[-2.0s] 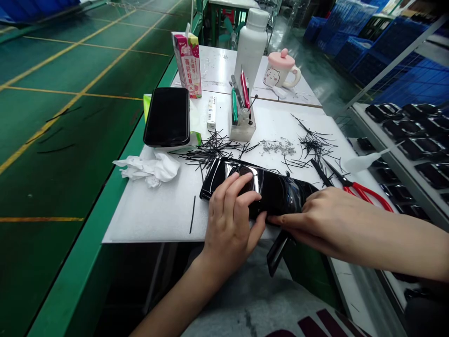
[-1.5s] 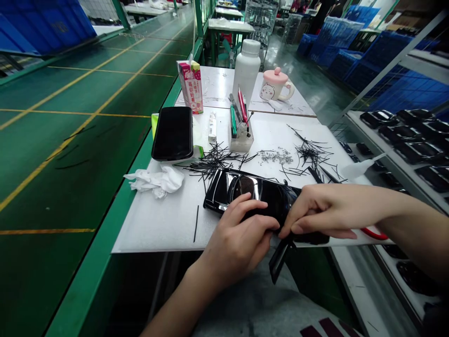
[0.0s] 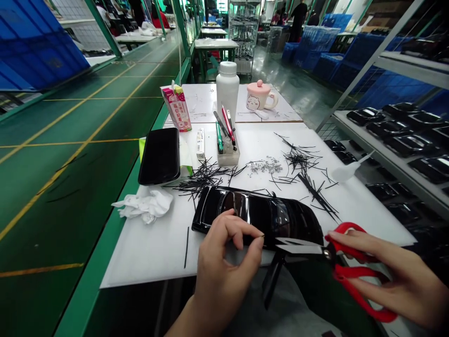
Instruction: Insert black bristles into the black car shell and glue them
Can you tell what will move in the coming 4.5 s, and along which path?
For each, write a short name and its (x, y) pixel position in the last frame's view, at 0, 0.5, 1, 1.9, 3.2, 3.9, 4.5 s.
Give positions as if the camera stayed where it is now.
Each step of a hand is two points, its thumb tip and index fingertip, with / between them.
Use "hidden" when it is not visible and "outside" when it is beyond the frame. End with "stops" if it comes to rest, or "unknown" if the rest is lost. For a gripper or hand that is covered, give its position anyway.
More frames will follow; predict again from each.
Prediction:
glossy black model car shell: (257, 219) (257, 219) (257, 219) (257, 219) (247, 219) stops
red-handled scissors: (335, 255) (319, 251) (357, 201) (344, 203) stops
white glue bottle with long nozzle: (345, 172) (345, 172) (345, 172) (332, 187) (286, 276) (260, 279) (254, 279)
short black bristle: (265, 236) (263, 238) (261, 238) (238, 232) (237, 238) stops
left hand: (252, 236)/(239, 254) (251, 238)/(237, 256) (248, 236)/(238, 258) (229, 236)/(224, 255) (229, 241)/(224, 262) stops
right hand: (343, 271)/(330, 238) (328, 265)/(316, 235) (365, 219)/(362, 199) (334, 189)/(319, 178) (292, 267)/(279, 261) (279, 263)/(271, 265) (280, 264)/(272, 266)

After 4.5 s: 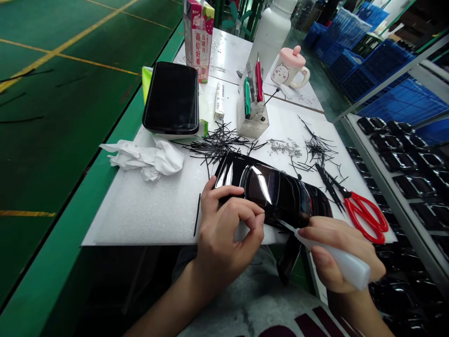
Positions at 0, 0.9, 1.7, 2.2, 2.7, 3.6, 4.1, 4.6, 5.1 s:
glossy black model car shell: (274, 193) (274, 193) (282, 195) (295, 195) (293, 195) (292, 195) (283, 195) (281, 195) (280, 194)
white glue bottle with long nozzle: (338, 259) (338, 258) (370, 165) (364, 172) stops
black tweezers: (329, 185) (329, 185) (329, 185) (331, 181) outside (418, 212) (375, 225) (374, 233) (374, 231)
short black bristle: (265, 213) (265, 212) (261, 209) (300, 222) (305, 218) (310, 221) hidden hidden hidden
left hand: (251, 213)/(251, 234) (252, 214)/(252, 235) (246, 207)/(247, 230) (278, 215)/(289, 247) (289, 217)/(289, 240) (284, 221)/(284, 248) (265, 207)/(270, 211) (266, 209)/(268, 208) (268, 211)/(267, 212)
right hand: (309, 243)/(298, 244) (308, 246)/(300, 245) (358, 164)/(357, 160) (329, 193)/(330, 192) (362, 224)/(387, 217) (345, 218)/(361, 216) (317, 227)/(317, 227) (313, 228)/(310, 228) (310, 230)/(310, 228)

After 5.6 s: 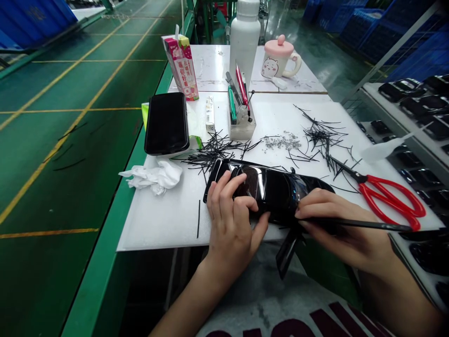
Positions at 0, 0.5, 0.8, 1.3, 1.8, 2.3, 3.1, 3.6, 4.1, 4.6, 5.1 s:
glossy black model car shell: (270, 192) (271, 192) (268, 192) (266, 196) (265, 194) (265, 195) (272, 203) (270, 204) (272, 198) (269, 194) (269, 196)
black tweezers: (352, 223) (348, 252) (326, 233) (334, 235) (331, 237) (335, 236) (314, 174) stops
thin metal pick: hidden hidden hidden hidden hidden hidden hidden (248, 96) (354, 163) (314, 218) (314, 220)
left hand: (264, 209)/(258, 213) (255, 211)/(250, 210) (255, 212)/(250, 212) (256, 213)/(249, 212) (257, 214)/(250, 212) (257, 212)/(249, 210) (247, 212)/(245, 212) (247, 214)/(243, 215) (253, 216)/(248, 212) (255, 215)/(250, 211) (254, 220)/(247, 216)
right hand: (303, 224)/(296, 224) (297, 233)/(287, 237) (296, 230)/(286, 232) (298, 229)/(288, 224) (294, 229)/(283, 226) (302, 227)/(295, 222) (277, 134)/(285, 131) (245, 77)/(259, 87) (375, 133)/(394, 161) (332, 211)/(348, 230) (328, 215)/(340, 232)

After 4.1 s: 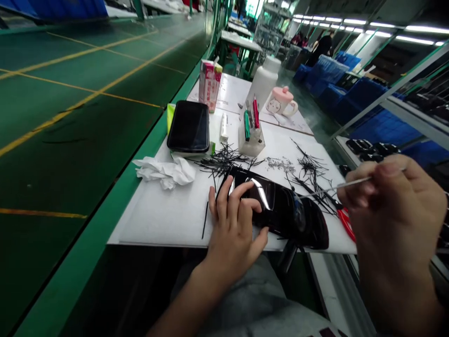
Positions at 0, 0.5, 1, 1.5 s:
thin metal pick: (351, 183) (315, 227) (314, 229) hidden
left hand: (258, 222)/(258, 217) (260, 221)/(259, 216) (259, 227)/(258, 219) (247, 218)/(249, 216)
right hand: (365, 163)/(376, 184) (330, 221)/(342, 238) (326, 225)/(336, 240) (306, 114)/(313, 130)

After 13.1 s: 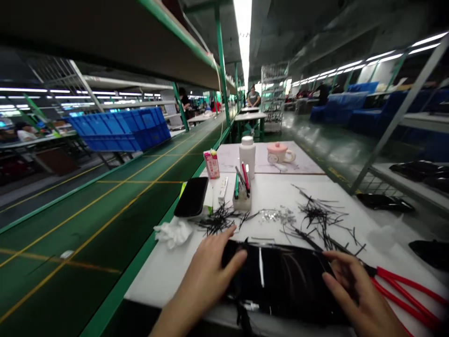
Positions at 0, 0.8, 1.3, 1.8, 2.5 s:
glossy black model car shell: (282, 281) (273, 283) (274, 286) (265, 284) (248, 282)
black tweezers: (310, 242) (310, 242) (310, 242) (349, 258) hidden
left hand: (240, 259)/(237, 236) (249, 236)/(253, 234) (246, 237)/(245, 233) (233, 313)/(226, 244) (257, 325)/(231, 237)
right hand: (322, 276)/(322, 260) (337, 275)/(332, 260) (340, 274)/(333, 259) (353, 272)/(361, 276) unknown

